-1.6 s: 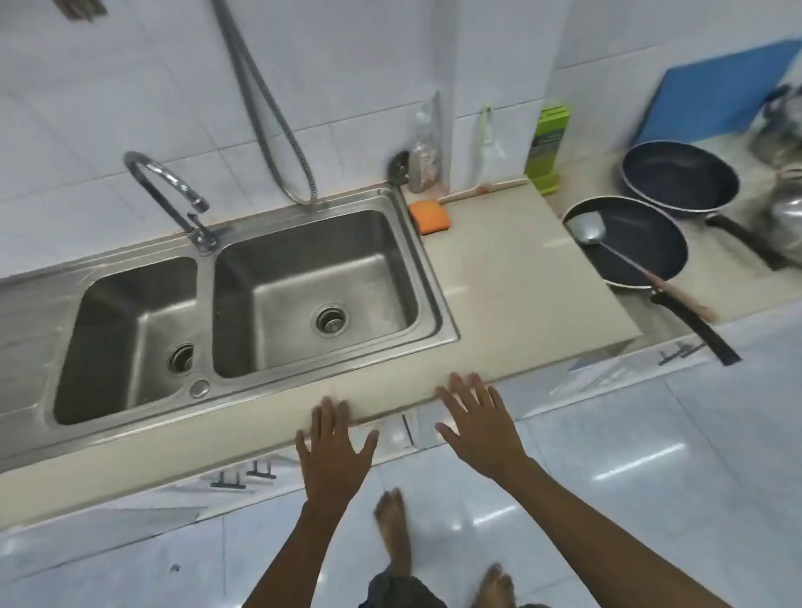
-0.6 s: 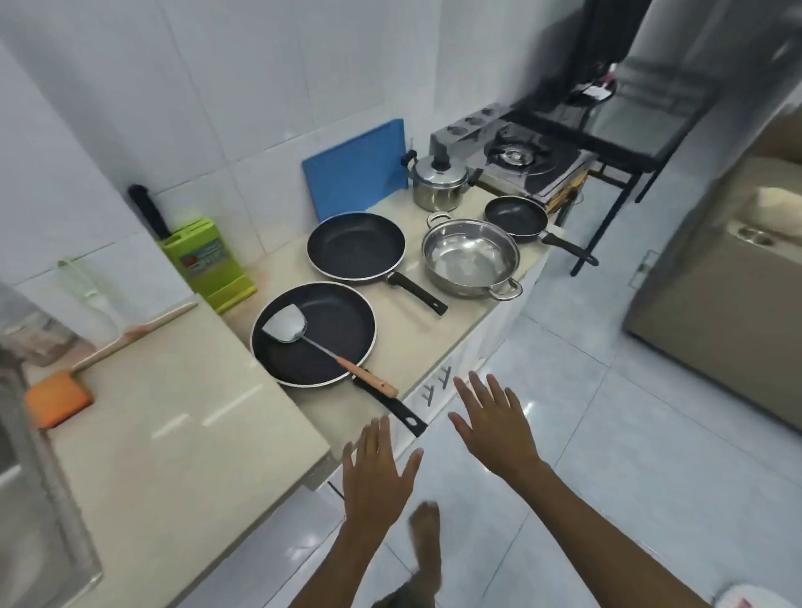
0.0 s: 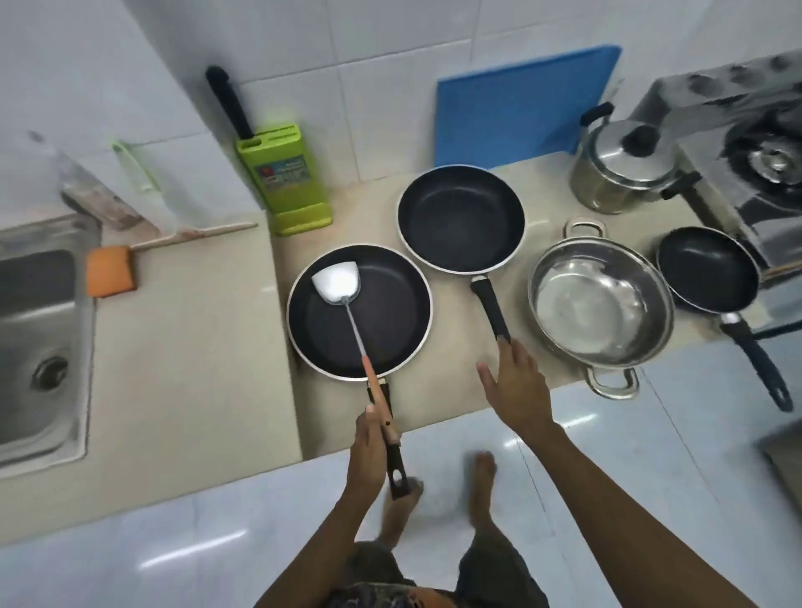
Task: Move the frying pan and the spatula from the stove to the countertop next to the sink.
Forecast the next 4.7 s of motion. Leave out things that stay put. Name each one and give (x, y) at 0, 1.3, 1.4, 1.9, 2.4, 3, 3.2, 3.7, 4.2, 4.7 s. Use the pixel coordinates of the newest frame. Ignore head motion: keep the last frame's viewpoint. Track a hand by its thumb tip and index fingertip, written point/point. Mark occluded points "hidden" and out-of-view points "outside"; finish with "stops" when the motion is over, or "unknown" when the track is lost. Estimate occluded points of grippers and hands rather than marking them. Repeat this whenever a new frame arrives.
large black frying pan: (363, 312) (367, 308) (361, 302) (207, 333) outside outside outside outside outside outside
metal spatula with wooden handle: (361, 345) (364, 346) (358, 343) (219, 386) outside outside outside outside outside outside
medium black frying pan: (461, 219) (476, 207) (475, 198) (370, 197) (81, 343) outside outside outside outside outside
left hand: (373, 407)/(394, 426) (382, 431)/(407, 453) (375, 436)/(408, 455) (245, 503)/(308, 508) outside outside outside outside outside outside
right hand: (482, 367)/(504, 345) (507, 296)/(499, 327) (512, 292)/(505, 325) (444, 323)/(438, 345) (161, 500)/(177, 522) outside outside outside outside outside

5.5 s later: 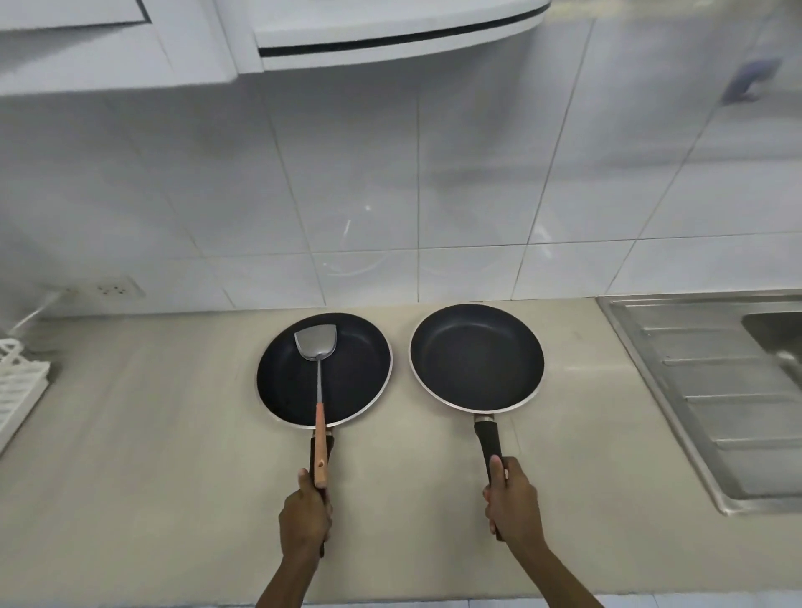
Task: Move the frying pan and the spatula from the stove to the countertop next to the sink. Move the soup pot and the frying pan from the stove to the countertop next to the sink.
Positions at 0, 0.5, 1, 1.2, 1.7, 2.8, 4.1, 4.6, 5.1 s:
large black frying pan: (328, 371) (334, 353) (334, 347) (334, 347) (335, 346) hidden hidden hidden hidden
metal spatula with wooden handle: (320, 399) (323, 376) (322, 368) (322, 368) (326, 373) hidden hidden hidden hidden
medium black frying pan: (476, 357) (463, 344) (460, 341) (460, 341) (462, 340) hidden hidden hidden hidden
left hand: (300, 473)/(329, 514) (302, 443)/(326, 480) (299, 431)/(321, 468) (299, 431)/(320, 467) (292, 463)/(317, 503) outside outside outside outside
right hand: (495, 458)/(489, 478) (477, 436)/(469, 455) (471, 427)/(465, 452) (471, 427)/(467, 451) (474, 450)/(467, 475) outside outside outside outside

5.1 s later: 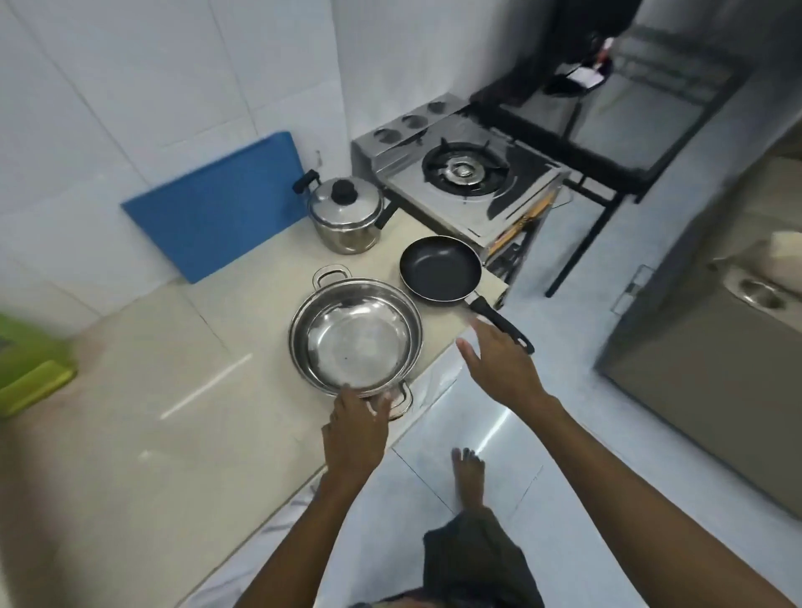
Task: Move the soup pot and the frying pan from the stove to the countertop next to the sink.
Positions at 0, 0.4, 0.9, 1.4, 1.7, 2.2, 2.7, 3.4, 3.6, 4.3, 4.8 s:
open steel soup pot: (356, 337) (356, 337) (360, 333) (363, 346) (342, 396) outside hidden hidden hidden hidden hidden
small black frying pan: (440, 270) (442, 266) (443, 267) (446, 287) (443, 300) (157, 456) outside hidden hidden hidden hidden
left hand: (386, 395)/(352, 387) (388, 381)/(351, 398) (391, 376)/(390, 384) (390, 384)/(388, 394) (370, 444)/(372, 451) outside unknown
right hand: (461, 342)/(472, 322) (481, 299)/(488, 300) (479, 308)/(486, 325) (491, 325)/(502, 342) (493, 349)/(507, 368) (244, 552)/(278, 569) outside unknown

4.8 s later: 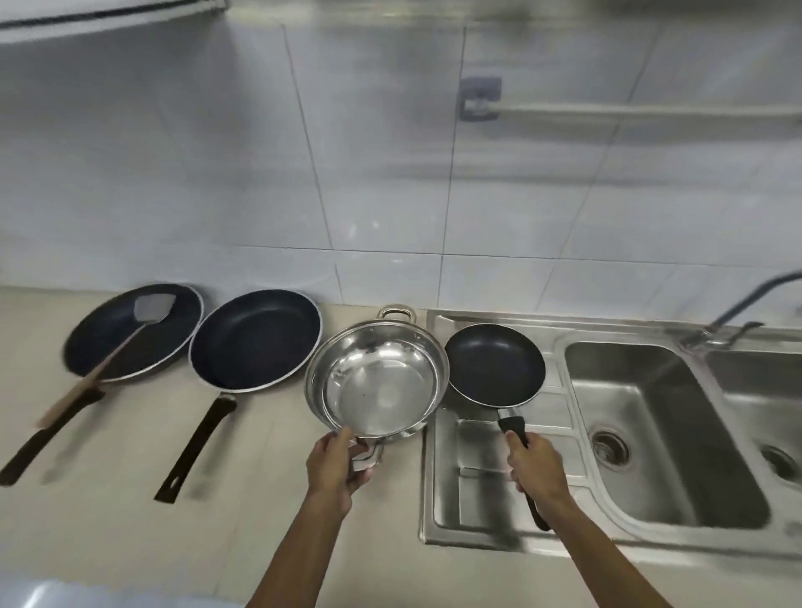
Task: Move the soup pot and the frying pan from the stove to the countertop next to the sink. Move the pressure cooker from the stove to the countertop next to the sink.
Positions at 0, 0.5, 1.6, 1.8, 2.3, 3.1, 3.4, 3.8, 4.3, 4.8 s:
open steel soup pot: (377, 380) (366, 358) (372, 354) (372, 354) (370, 356) (370, 356) (370, 356) hidden hidden hidden
small black frying pan: (494, 365) (488, 353) (472, 345) (468, 344) (469, 340) (467, 323) (467, 323) (467, 323) hidden hidden
left hand: (357, 426)/(353, 431) (346, 399)/(343, 403) (351, 396)/(346, 405) (350, 395)/(346, 404) (366, 412)/(368, 416) (541, 589)/(534, 590) outside outside unknown
right hand: (511, 434)/(506, 451) (495, 408)/(491, 426) (512, 389)/(512, 400) (513, 387)/(515, 394) (521, 402)/(522, 405) (622, 607)/(615, 587) outside outside unknown

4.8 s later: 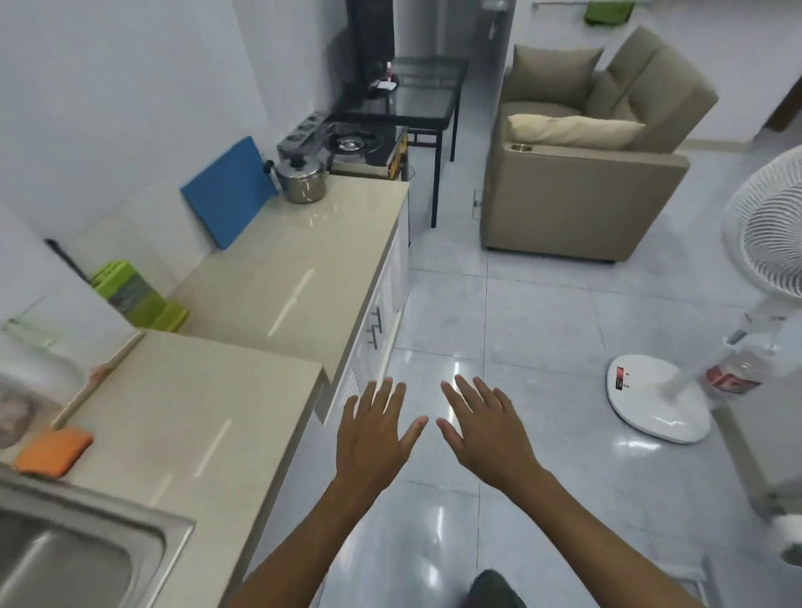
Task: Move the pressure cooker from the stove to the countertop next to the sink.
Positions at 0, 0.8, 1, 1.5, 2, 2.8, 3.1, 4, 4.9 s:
lidded steel pressure cooker with black handles: (301, 178) (301, 178) (301, 178) (301, 178) (301, 177) (313, 178) (319, 191) (341, 305) outside
left hand: (425, 417)/(401, 380) (369, 196)/(351, 199) (347, 177)/(329, 182) (288, 149)/(282, 162) (264, 161)/(261, 170) (296, 177)/(298, 180) (312, 191)/(312, 193) (399, 311)/(387, 303) outside
right hand: (442, 421)/(450, 392) (390, 200)/(389, 191) (369, 181)/(369, 177) (331, 147)/(334, 148) (327, 162)/(331, 164) (328, 150)/(326, 153) (327, 161)/(323, 165) (305, 252)/(295, 261) outside

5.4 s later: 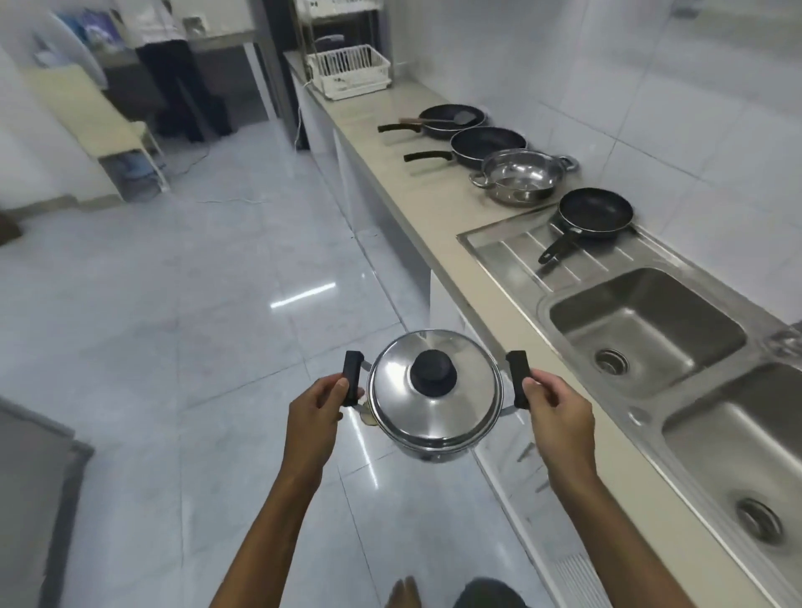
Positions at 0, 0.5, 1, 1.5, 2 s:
lidded steel pressure cooker with black handles: (435, 392) (459, 240) (505, 199) (515, 200) (516, 204)
left hand: (342, 381)/(355, 379) (406, 224)/(414, 229) (473, 182)/(479, 183) (488, 184)/(493, 184) (491, 185)/(495, 189)
right hand: (529, 382)/(522, 371) (520, 256)/(521, 252) (548, 229)/(556, 230) (553, 231)/(561, 231) (551, 239)/(560, 242)

